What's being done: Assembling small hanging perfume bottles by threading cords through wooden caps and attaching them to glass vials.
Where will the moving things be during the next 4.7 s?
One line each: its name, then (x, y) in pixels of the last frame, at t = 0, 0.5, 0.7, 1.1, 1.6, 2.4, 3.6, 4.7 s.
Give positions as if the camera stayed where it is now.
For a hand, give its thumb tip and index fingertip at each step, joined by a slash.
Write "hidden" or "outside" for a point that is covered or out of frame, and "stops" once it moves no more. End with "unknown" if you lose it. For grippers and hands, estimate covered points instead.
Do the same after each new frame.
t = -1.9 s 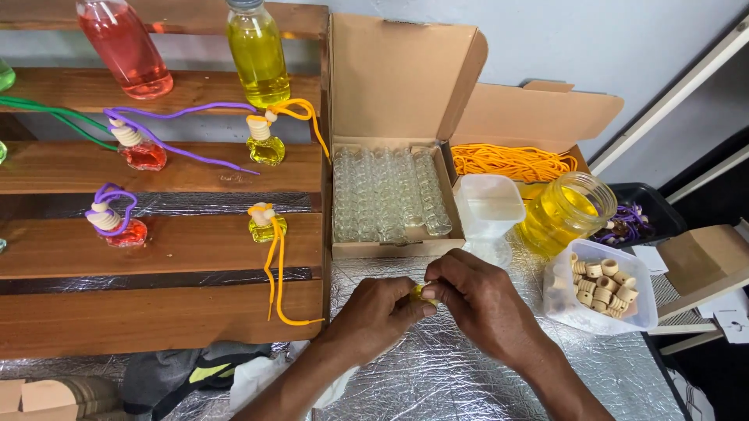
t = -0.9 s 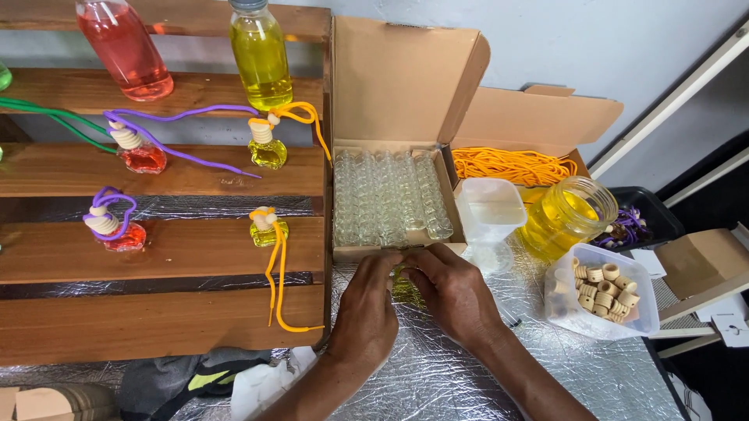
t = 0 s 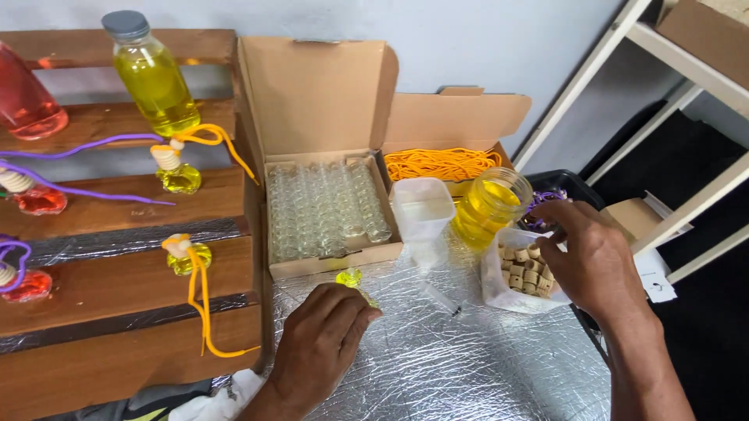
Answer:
ribbed wooden cap: hidden hidden hidden hidden (518, 248) (421, 351) (411, 355) (462, 307)
left hand: (378, 311)/(369, 311) (379, 329)/(390, 308) (379, 336)/(394, 315) (387, 342)/(404, 324) (394, 343)/(407, 328) (412, 346)/(423, 338) (411, 355)/(417, 345) (469, 318)/(471, 304)
right hand: (548, 243)/(532, 212) (529, 257)/(529, 255) (504, 253)/(509, 251) (502, 243)/(496, 237) (531, 248)/(523, 250) (410, 361)/(420, 350) (507, 253)/(504, 250) (558, 258)/(559, 274)

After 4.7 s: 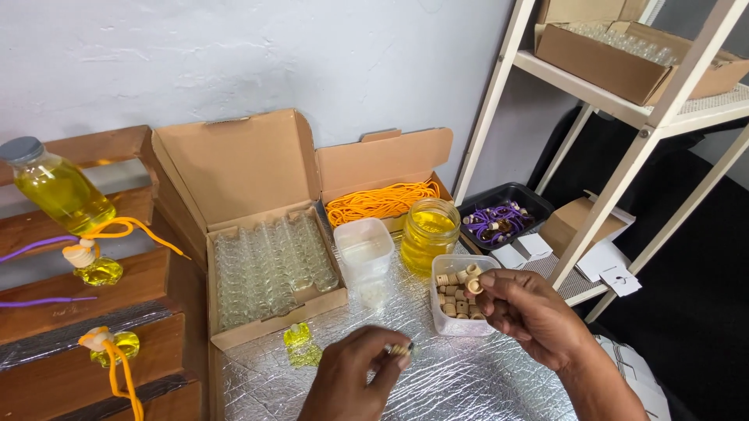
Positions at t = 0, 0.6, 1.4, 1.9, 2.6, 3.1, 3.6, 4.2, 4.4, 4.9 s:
ribbed wooden cap: (475, 284) (488, 265) hidden hidden hidden hidden hidden hidden hidden (348, 250)
left hand: (405, 360)/(408, 344) (457, 275)/(468, 258) (395, 304)/(399, 297) (439, 407)/(421, 396) (366, 300)/(373, 299) (361, 286)/(368, 280) (318, 279)/(327, 272) (349, 251)/(353, 238) (350, 251)/(358, 253) (341, 240)/(361, 240)
right hand: (482, 283)/(485, 299) (497, 272)/(493, 260) (438, 285)/(438, 283) (451, 275)/(443, 275) (462, 266)/(454, 268) (467, 343)/(456, 343) (446, 365)/(447, 346) (375, 193)/(372, 188) (358, 190)/(363, 189) (360, 177)/(362, 178)

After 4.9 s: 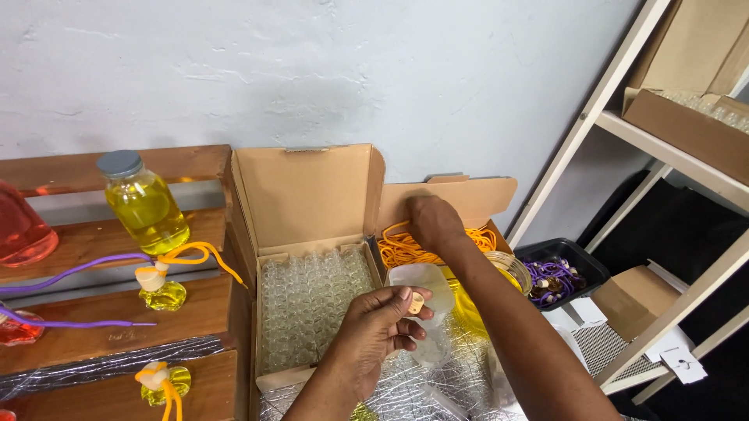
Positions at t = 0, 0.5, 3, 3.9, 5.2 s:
ribbed wooden cap: (415, 304) (432, 322) outside outside outside
orange cord: (396, 228) (593, 169) hidden outside outside
left hand: (410, 293)/(429, 295) (431, 309)/(437, 308) outside outside outside
right hand: (417, 219)/(418, 220) (599, 115)/(561, 107) unknown

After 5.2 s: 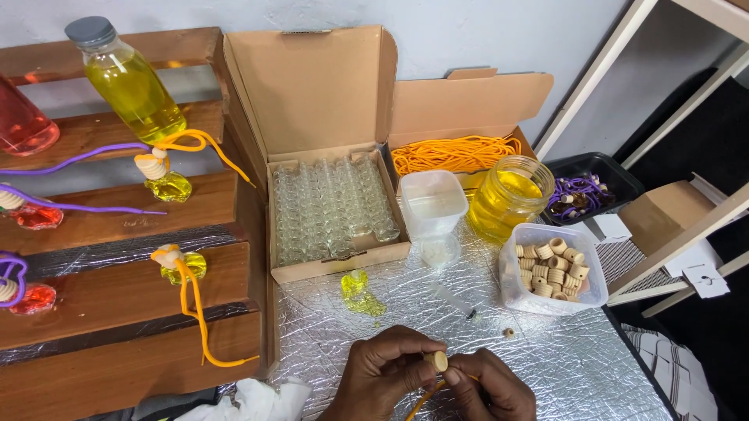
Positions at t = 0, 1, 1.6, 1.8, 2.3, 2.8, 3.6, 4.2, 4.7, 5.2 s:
ribbed wooden cap: (437, 361) (445, 382) (446, 386) (447, 386) (445, 386) (447, 380) (439, 376) (511, 365) (567, 360) (459, 369)
orange cord: (435, 388) hidden hidden hidden hidden (461, 385) (459, 384) (472, 362) (511, 360) (472, 376)
left hand: (437, 367)/(441, 347) (451, 394)/(448, 370) (451, 398)/(450, 374) (450, 398)/(451, 374) (448, 398)/(450, 372) (443, 385)/(446, 366) (424, 371)/(426, 369) (407, 370)/(407, 366) (407, 376)/(408, 373) (435, 401)/(436, 351)
right hand: (446, 372)/(441, 364) (450, 385)/(446, 374) (455, 389)/(451, 381) (456, 390)/(453, 382) (453, 398)/(448, 385) (452, 390)/(452, 367) (434, 381)/(437, 373) (504, 370)/(510, 374) (562, 359)/(562, 364) (463, 384)/(456, 370)

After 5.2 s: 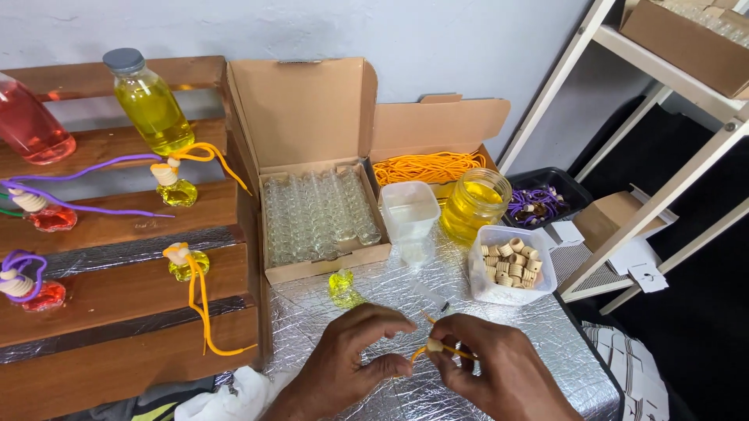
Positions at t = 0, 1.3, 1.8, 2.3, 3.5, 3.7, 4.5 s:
ribbed wooden cap: (434, 344) (389, 319) (370, 297) (355, 288) (359, 293) (383, 318) (362, 302)
orange cord: (445, 349) (412, 315) (385, 304) (378, 314) (370, 337) (384, 371) (397, 333)
left hand: (414, 366)/(415, 328) (387, 322)/(393, 306) (370, 307)/(367, 292) (355, 297)/(350, 285) (361, 301)/(354, 293) (385, 327)/(377, 314) (366, 307)/(363, 302)
right hand: (438, 355)/(432, 345) (431, 332)/(421, 332) (370, 358)/(353, 350) (396, 346)/(378, 341) (402, 378)/(395, 366) (408, 343)/(415, 284) (433, 366)/(419, 377)

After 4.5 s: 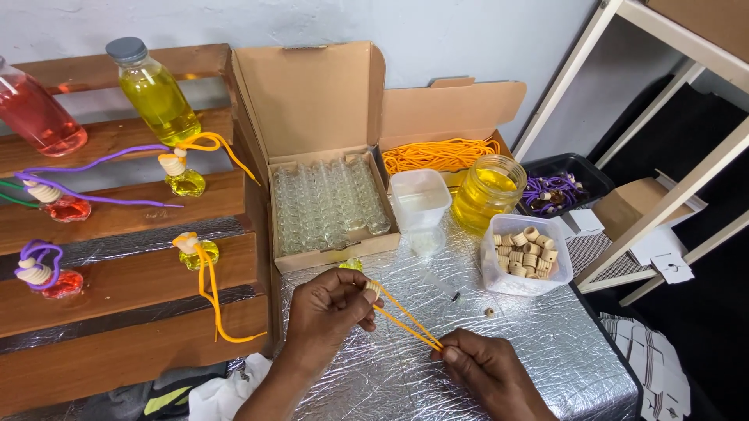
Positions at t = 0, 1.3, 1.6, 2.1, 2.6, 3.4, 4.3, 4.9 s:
ribbed wooden cap: (371, 290) (396, 308) (397, 311) (395, 315) (385, 312) (372, 309) (361, 284) (358, 275)
orange cord: (406, 320) (407, 319) (410, 320) (415, 329) (405, 316) (424, 317) (422, 327) (413, 323)
left hand: (374, 295)/(372, 290) (400, 313)/(392, 312) (402, 317)/(393, 317) (395, 327)/(392, 318) (392, 322)/(386, 308) (388, 314)/(382, 319) (372, 288)/(372, 283) (365, 281)/(366, 270)
right hand: (443, 354)/(429, 364) (409, 343)/(404, 335) (415, 346)/(413, 328) (403, 334)/(401, 291) (419, 323)/(406, 328) (466, 323)/(461, 314) (465, 356)/(456, 360) (461, 363)/(451, 370)

